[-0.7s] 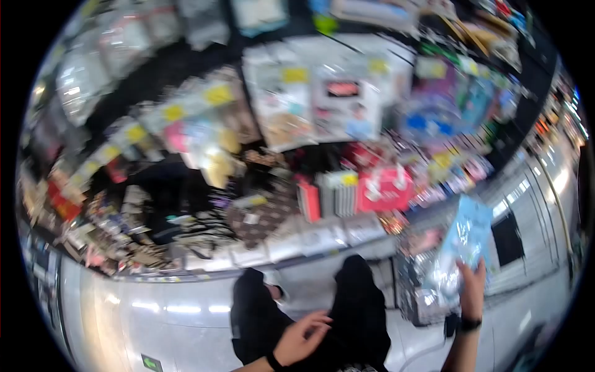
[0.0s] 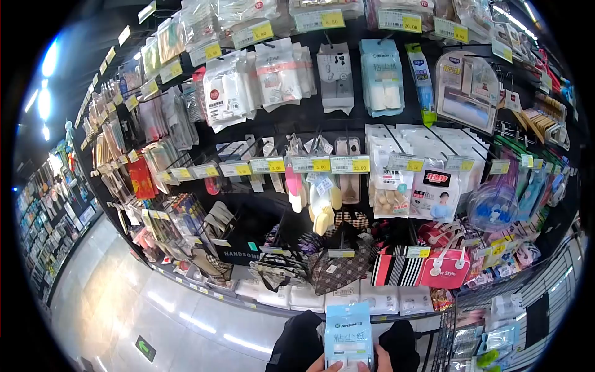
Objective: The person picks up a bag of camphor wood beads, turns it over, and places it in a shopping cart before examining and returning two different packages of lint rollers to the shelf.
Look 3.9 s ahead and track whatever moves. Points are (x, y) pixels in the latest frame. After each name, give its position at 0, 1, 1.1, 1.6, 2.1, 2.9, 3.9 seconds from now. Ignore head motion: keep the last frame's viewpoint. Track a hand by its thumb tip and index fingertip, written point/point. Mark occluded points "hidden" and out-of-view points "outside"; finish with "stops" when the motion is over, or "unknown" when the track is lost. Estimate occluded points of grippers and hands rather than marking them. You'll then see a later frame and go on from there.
light blue lint roller refill pack: (349, 342) (416, 144) (410, 104) (406, 78) (405, 76) (403, 73) (391, 76)
left hand: (343, 364)/(347, 353) (406, 187)/(395, 161) (404, 140)/(398, 125) (400, 108)/(396, 96) (398, 103)/(394, 89) (396, 106)/(388, 87) (391, 130)/(373, 103)
right hand: (362, 367)/(377, 347) (429, 171)/(437, 150) (426, 126)/(432, 111) (421, 93)/(432, 80) (417, 90)/(428, 76) (413, 90)/(423, 77) (394, 84)/(409, 80)

